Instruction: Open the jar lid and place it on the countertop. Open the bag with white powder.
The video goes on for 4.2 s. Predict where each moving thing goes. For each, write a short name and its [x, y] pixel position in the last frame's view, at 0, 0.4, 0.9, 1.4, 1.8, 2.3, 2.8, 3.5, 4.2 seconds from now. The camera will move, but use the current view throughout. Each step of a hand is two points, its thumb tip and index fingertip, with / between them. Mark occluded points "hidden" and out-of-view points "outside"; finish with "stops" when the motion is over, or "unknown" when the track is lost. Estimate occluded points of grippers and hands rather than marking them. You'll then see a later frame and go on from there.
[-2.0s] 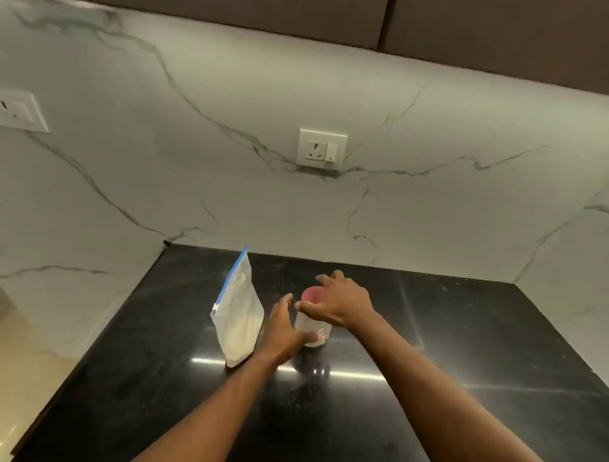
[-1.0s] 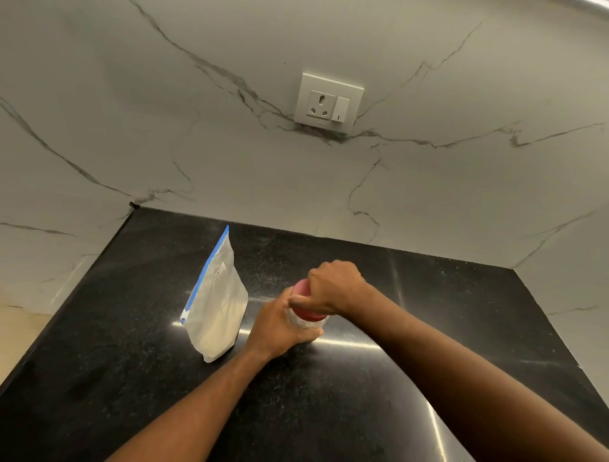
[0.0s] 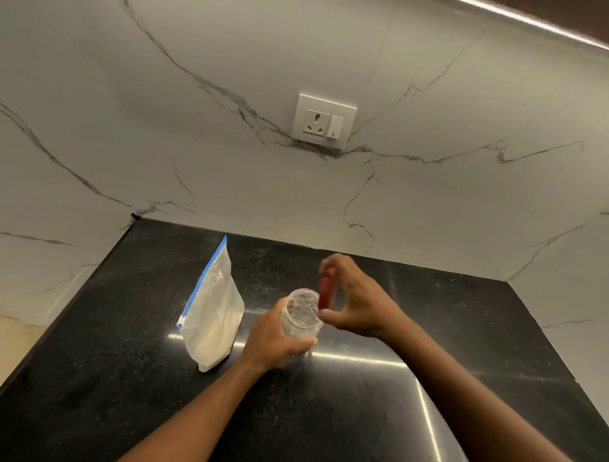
red jar lid: [327, 290] [343, 342] [341, 347] [338, 353] stops
clear bag with blue zipper: [212, 311] [212, 311] [212, 311] [208, 339] [210, 336] [208, 326] [201, 323] [203, 314] [228, 272]
left hand: [318, 342]/[301, 302] [322, 346]/[291, 297] [269, 334]/[266, 321] [181, 344]/[170, 327] [183, 331]/[170, 319] [173, 335]/[161, 327] [160, 297]/[171, 296] [168, 275]/[172, 271] [244, 213]/[232, 239]
right hand: [317, 314]/[320, 272] [328, 356]/[352, 360] [300, 313]/[310, 311] [184, 323]/[161, 319] [179, 316]/[161, 310] [232, 269]/[220, 264] [233, 254]/[235, 259] [230, 273]/[228, 286] [270, 256]/[267, 262]

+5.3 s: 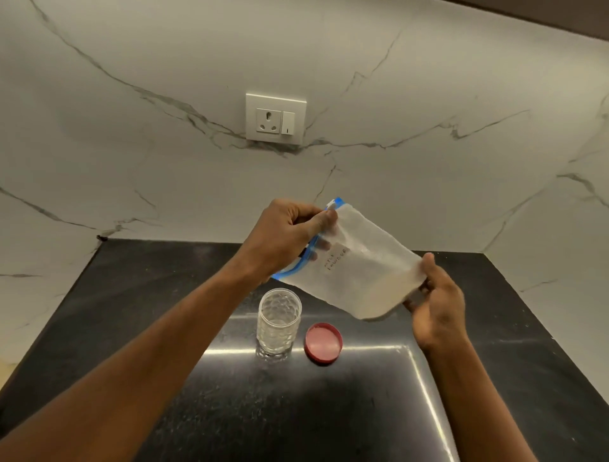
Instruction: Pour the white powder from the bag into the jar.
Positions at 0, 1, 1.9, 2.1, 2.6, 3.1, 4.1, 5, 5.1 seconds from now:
clear bag with blue zipper: [354, 262] [337, 275] [324, 274] [323, 275] [321, 273] [329, 277] [321, 274] stops
left hand: [330, 212]/[333, 227] [279, 257]/[284, 257] [266, 261]/[273, 263] [267, 263]/[272, 265] [263, 264]/[270, 265] [318, 256]/[289, 206] [258, 229]/[245, 222] [275, 289]/[276, 280] [275, 289]/[276, 280]
right hand: [423, 257]/[414, 263] [393, 230]/[395, 241] [374, 229]/[380, 237] [371, 228]/[376, 236] [367, 225]/[373, 232] [368, 233]/[373, 240] [370, 275]/[364, 280] [375, 276]/[369, 279] [376, 275]/[369, 279]

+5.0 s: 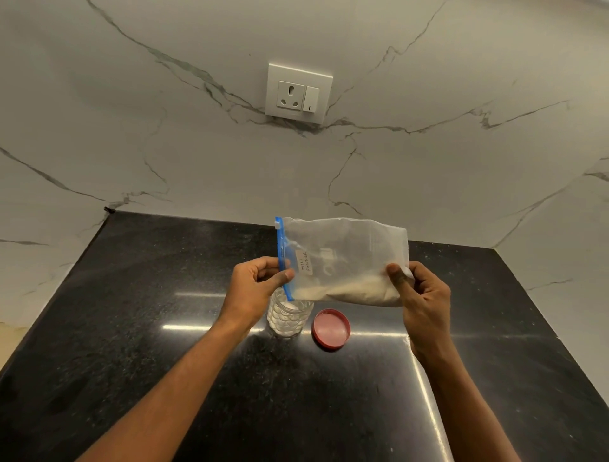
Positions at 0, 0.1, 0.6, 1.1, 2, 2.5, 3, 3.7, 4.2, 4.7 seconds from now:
clear bag with blue zipper: [344, 260] [344, 261] [343, 258] [344, 255] [354, 256] [350, 253] [354, 249] [354, 246] stops
left hand: [289, 274]/[290, 265] [289, 274]/[290, 264] [291, 274]/[292, 263] [293, 274]/[293, 262] [298, 274]/[298, 262] [299, 274]/[298, 262] [300, 271]/[300, 259] stops
right hand: [396, 268]/[389, 270] [397, 267]/[389, 270] [396, 263]/[390, 269] [399, 259]/[391, 265] [409, 259]/[401, 261] [406, 256]/[401, 253] [410, 251]/[404, 251] [411, 244]/[405, 247] [408, 242]/[400, 247] [406, 240]/[398, 244]

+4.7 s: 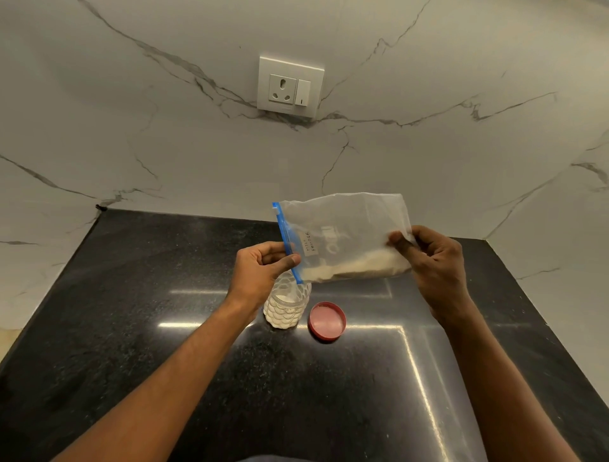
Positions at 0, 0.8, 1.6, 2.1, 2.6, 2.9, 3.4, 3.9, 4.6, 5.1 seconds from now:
clear bag with blue zipper: [344, 237] [348, 242] [342, 239] [334, 243] [331, 243] [328, 242] [324, 244] [327, 243] [333, 249] [329, 248]
left hand: [295, 260]/[292, 248] [297, 260]/[294, 249] [293, 261]/[290, 249] [290, 263]/[287, 252] [286, 266]/[283, 255] [286, 267]/[282, 256] [284, 270]/[281, 260] stops
right hand: [399, 231]/[391, 235] [402, 242]/[394, 241] [398, 238]/[390, 240] [389, 241]/[385, 240] [380, 237]/[379, 240] [372, 235]/[373, 240] [369, 236]/[365, 243] [378, 234]/[374, 242] [384, 241]/[383, 240] [380, 238]/[379, 237]

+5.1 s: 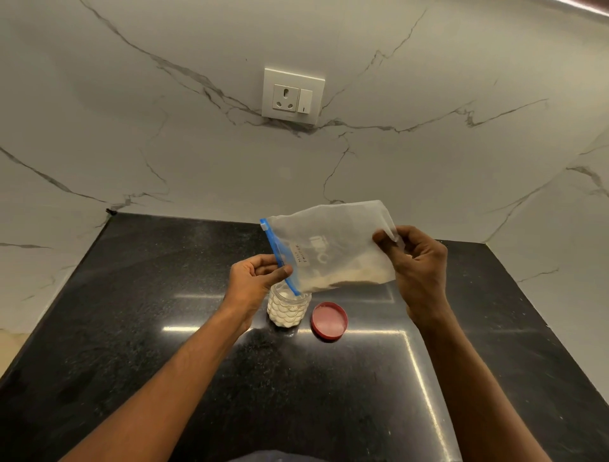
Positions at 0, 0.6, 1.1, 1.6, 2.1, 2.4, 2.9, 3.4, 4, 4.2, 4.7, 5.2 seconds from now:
clear bag with blue zipper: [330, 246] [330, 245] [332, 252] [333, 254] [329, 252] [329, 249] [332, 249] [335, 244] [331, 240] [329, 240] [319, 243] [311, 250]
left hand: [288, 271]/[286, 260] [287, 271]/[285, 261] [324, 247]/[294, 195] [340, 222]/[331, 217] [288, 279]/[286, 260] [291, 276]/[290, 257] [293, 275]/[293, 257] [294, 271]/[295, 256] [290, 269]/[290, 253] [289, 271]/[289, 254] [287, 277]/[283, 259] [285, 285]/[279, 267]
right hand: [379, 235]/[378, 234] [379, 231]/[379, 232] [371, 241]/[372, 242] [375, 267]/[372, 267] [377, 263]/[374, 262] [377, 263]/[374, 262] [381, 262]/[380, 261] [384, 257]/[382, 256] [382, 250]/[381, 247] [381, 248]/[381, 244] [372, 245]/[379, 240] [363, 247]/[370, 243]

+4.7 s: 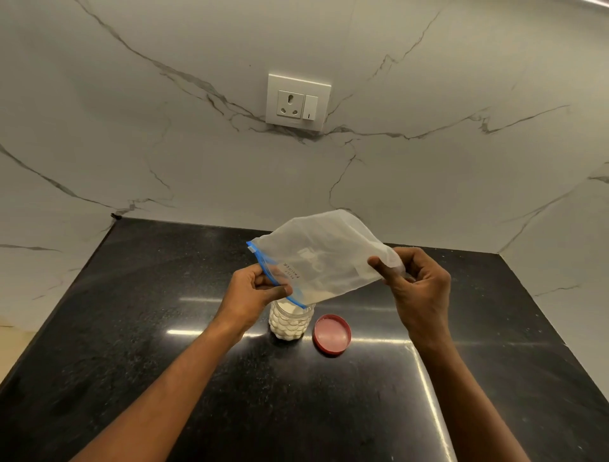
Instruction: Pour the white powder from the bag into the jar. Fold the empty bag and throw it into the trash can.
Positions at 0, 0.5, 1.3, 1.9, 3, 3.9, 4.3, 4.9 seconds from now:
clear bag with blue zipper: [322, 256] [313, 264] [315, 256] [312, 260] [348, 251] [301, 293] [290, 304] [306, 286]
left hand: [288, 290]/[285, 271] [286, 299]/[281, 279] [288, 302]/[282, 283] [292, 305]/[286, 281] [295, 268]/[291, 254] [302, 267]/[300, 214] [320, 248]/[320, 244] [261, 230]/[263, 228]
right hand: [377, 261]/[385, 255] [367, 263]/[375, 259] [363, 257]/[363, 254] [351, 238]/[347, 230] [396, 244]/[393, 251] [350, 248]/[343, 243] [336, 251]/[329, 249] [375, 237]/[367, 238]

